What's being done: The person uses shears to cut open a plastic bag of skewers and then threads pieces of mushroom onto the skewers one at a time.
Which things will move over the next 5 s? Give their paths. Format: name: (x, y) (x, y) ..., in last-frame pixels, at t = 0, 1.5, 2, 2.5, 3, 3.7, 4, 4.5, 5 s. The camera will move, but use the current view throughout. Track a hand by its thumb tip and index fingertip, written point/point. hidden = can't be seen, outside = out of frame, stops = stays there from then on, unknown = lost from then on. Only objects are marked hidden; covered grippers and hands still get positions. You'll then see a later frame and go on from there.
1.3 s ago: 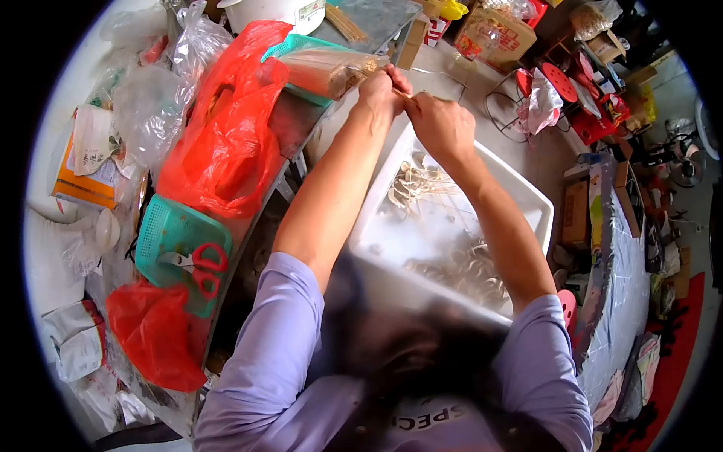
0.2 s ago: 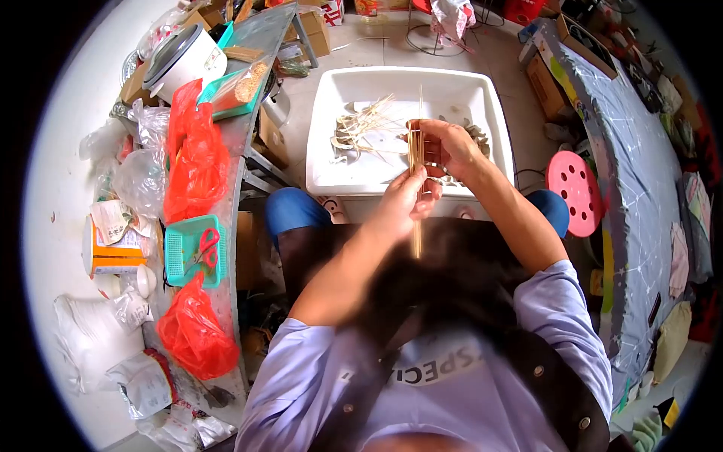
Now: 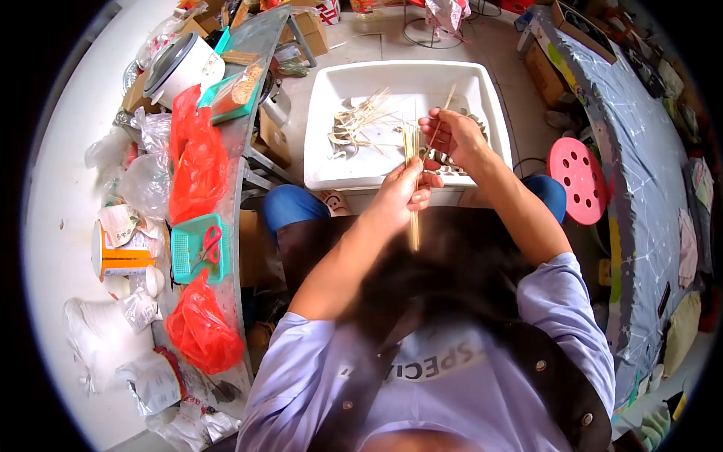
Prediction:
bundle of bamboo skewers: (412, 181) (494, 96) (467, 105) (496, 100) (488, 99) (464, 104) (469, 103) (459, 111) (461, 109)
grey oyster mushroom piece: hidden hidden hidden hidden hidden (440, 115) (444, 109) (417, 98) (422, 93)
left hand: (417, 159)/(434, 168) (453, 118)/(465, 125) (456, 107)/(453, 111) (413, 126)/(408, 126) (419, 131)/(414, 131) (435, 110)/(438, 111) (440, 106)/(439, 107) (410, 97)/(411, 95) (416, 94)/(416, 89)
right hand: (439, 111)/(431, 114) (492, 95)/(484, 99) (466, 113)/(460, 122) (487, 100)/(487, 99) (480, 100)/(480, 101) (462, 116)/(459, 121) (465, 113)/(462, 118) (459, 124)/(459, 131) (460, 123)/(459, 129)

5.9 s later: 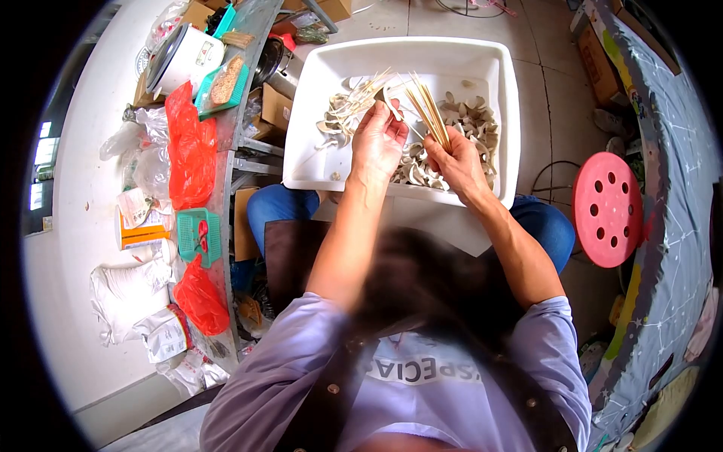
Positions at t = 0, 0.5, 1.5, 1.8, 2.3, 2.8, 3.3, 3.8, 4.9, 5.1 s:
bundle of bamboo skewers: (434, 120) (434, 122) (495, 96) (500, 91) (479, 98) (454, 112) (460, 111) (446, 116) (442, 118) (441, 119)
grey oyster mushroom piece: (390, 102) (390, 104) (353, 108) hidden hidden hidden hidden hidden hidden hidden
grey oyster mushroom piece: hidden hidden hidden hidden hidden (428, 117) (428, 115) (385, 99) (387, 98) (393, 98)
single bamboo skewer: (413, 130) (415, 132) (392, 124) (381, 137) hidden hidden hidden hidden hidden hidden
single bamboo skewer: hidden hidden hidden hidden hidden hidden (439, 116) (416, 116) (417, 118) (417, 128)
left hand: (378, 102)/(384, 100) (383, 103)/(383, 107) (345, 103)/(355, 108) (336, 103)/(336, 114) (433, 121)/(429, 121) (434, 112)/(431, 115) (424, 109)/(423, 112) (382, 103)/(373, 91) (388, 104)/(381, 95) (395, 107)/(388, 99)
right hand: (425, 139)/(427, 145) (428, 142)/(428, 148) (479, 107)/(471, 109) (494, 95)/(482, 100) (470, 107)/(468, 111) (449, 127)/(446, 134) (448, 125)/(448, 130) (437, 135)/(437, 138) (432, 137)/(434, 146) (431, 139)/(434, 146)

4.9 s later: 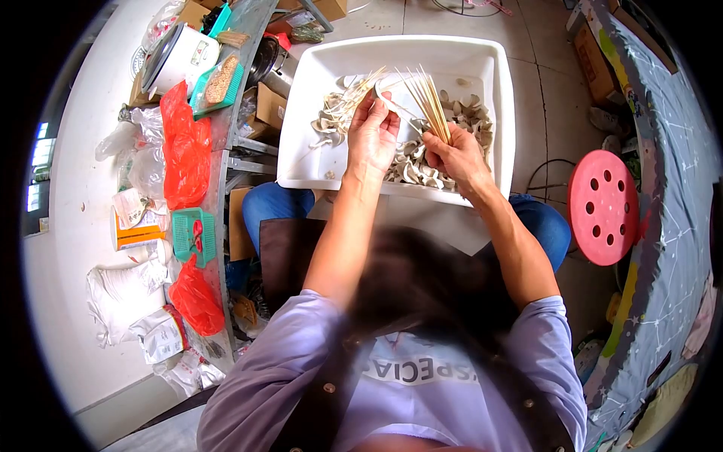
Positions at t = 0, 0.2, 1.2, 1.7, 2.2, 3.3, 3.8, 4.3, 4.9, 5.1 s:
bundle of bamboo skewers: (435, 115) (434, 117) (494, 96) (484, 96) (479, 97) (448, 112) (452, 111) (444, 116) stops
grey oyster mushroom piece: hidden hidden hidden hidden hidden (423, 118) (413, 108) (366, 91) stops
single bamboo skewer: (411, 116) (411, 126) (371, 132) (371, 132) (371, 132) hidden hidden hidden hidden hidden
single bamboo skewer: hidden hidden hidden hidden hidden hidden (430, 123) (408, 117) stops
left hand: (382, 102)/(375, 93) (388, 105)/(381, 97) (425, 154)/(423, 143) (423, 147)/(421, 145) (421, 144)/(417, 142) (413, 113)/(411, 113) (406, 112)/(406, 105) (368, 101)/(365, 99) stops
right hand: (426, 135)/(428, 144) (425, 136)/(428, 144) (482, 101)/(474, 106) (472, 104)/(466, 114) (469, 108)/(462, 116) (438, 128)/(434, 133) (440, 129)/(437, 134) (436, 134)/(438, 142) stops

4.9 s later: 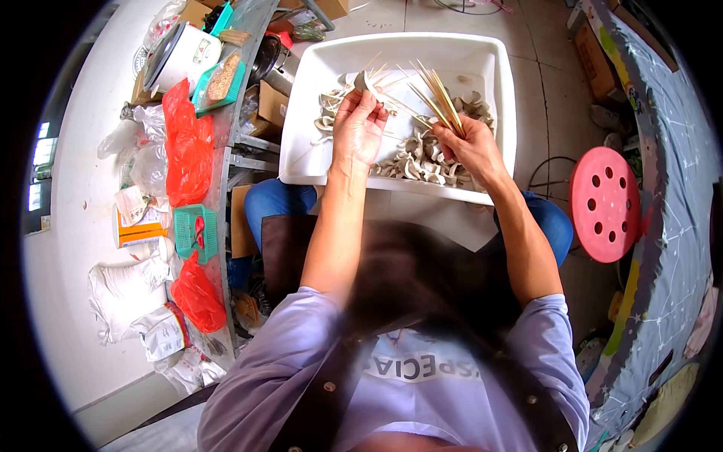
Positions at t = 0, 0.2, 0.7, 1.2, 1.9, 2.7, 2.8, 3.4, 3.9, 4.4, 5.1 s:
bundle of bamboo skewers: (446, 110) (445, 110) (443, 111) (441, 113) (485, 85) (458, 97) (449, 102) (438, 115) (434, 112) (429, 116) (430, 117)
grey oyster mushroom piece: (366, 85) (367, 84) (374, 87) (381, 92) hidden hidden hidden hidden hidden hidden hidden
grey oyster mushroom piece: hidden hidden hidden hidden hidden (405, 113) (390, 105) (393, 111) (386, 107) (389, 104) (375, 91)
single bamboo skewer: (408, 111) (408, 111) (410, 114) (411, 118) (382, 132) hidden hidden hidden hidden hidden hidden
single bamboo skewer: hidden hidden hidden hidden hidden hidden hidden (417, 108) (414, 118) (411, 124) (407, 120)
left hand: (367, 94)/(364, 91) (368, 94)/(365, 93) (376, 97)/(373, 96) (384, 100)/(384, 100) (366, 102)/(366, 101) (398, 117)/(404, 106) (389, 112)/(397, 103) (412, 114)/(406, 112) (389, 112)/(392, 99) (385, 109)/(383, 96) (376, 99)/(369, 83)
right hand: (437, 128)/(437, 135) (437, 129)/(437, 135) (433, 130)/(431, 136) (429, 129)/(430, 138) (476, 93)/(462, 98) (452, 113)/(446, 117) (444, 120)/(437, 125) (431, 133)/(426, 140) (431, 130)/(432, 135) (429, 134)/(431, 141) (431, 135)/(433, 141)

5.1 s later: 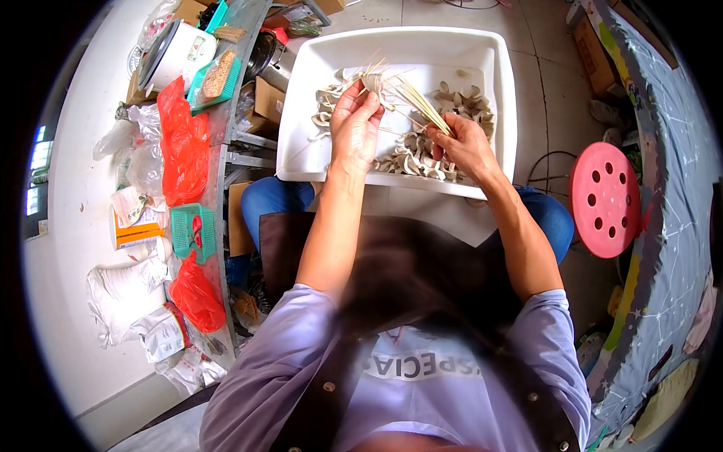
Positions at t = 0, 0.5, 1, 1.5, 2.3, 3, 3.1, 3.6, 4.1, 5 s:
bundle of bamboo skewers: (430, 112) (429, 112) (430, 112) (428, 109) (425, 114) (488, 80) (484, 82) (488, 84) (447, 98) (446, 111)
grey oyster mushroom piece: (374, 86) (377, 87) (372, 84) (372, 84) (378, 94) (332, 102) (327, 107) hidden hidden hidden
single bamboo skewer: (407, 115) (407, 116) (407, 115) (406, 114) (408, 126) (360, 122) (360, 122) hidden hidden hidden
left hand: (375, 94)/(368, 78) (377, 97)/(372, 82) (374, 93)/(366, 77) (376, 95)/(369, 80) (378, 100)/(377, 100) (326, 97)/(331, 101) (323, 96)/(325, 99) (425, 127)/(422, 127) (393, 105)/(391, 97) (403, 106)/(400, 107)
right hand: (432, 130)/(434, 136) (427, 129)/(428, 137) (430, 128)/(432, 136) (428, 128)/(428, 136) (422, 132)/(423, 143) (479, 92)/(467, 95) (473, 92)/(461, 95) (477, 94)/(472, 96) (439, 116)/(434, 117) (430, 126)/(434, 130)

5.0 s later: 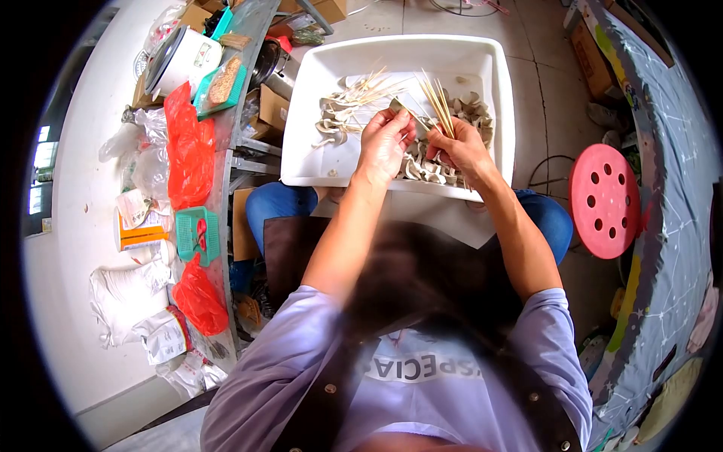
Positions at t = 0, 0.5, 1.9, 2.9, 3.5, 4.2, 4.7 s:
bundle of bamboo skewers: (444, 115) (446, 118) (438, 118) (438, 107) (499, 93) (478, 93) (433, 110)
grey oyster mushroom piece: (398, 107) (392, 105) (380, 97) (379, 102) hidden hidden hidden
grey oyster mushroom piece: hidden hidden hidden hidden hidden (403, 145) (402, 117)
single bamboo skewer: (420, 121) (418, 121) (409, 125) (406, 122) (371, 130) (371, 130) hidden
left hand: (404, 111)/(400, 112) (392, 106)/(392, 106) (375, 100)/(379, 102) (382, 105)/(384, 109) (427, 145)/(423, 140) (400, 142)/(405, 137) (401, 122)/(408, 116)
right hand: (429, 130)/(433, 133) (431, 137)/(432, 131) (422, 137)/(422, 128) (429, 127)/(431, 127) (484, 92)/(478, 97) (465, 100)/(457, 104) (433, 133)/(426, 125)

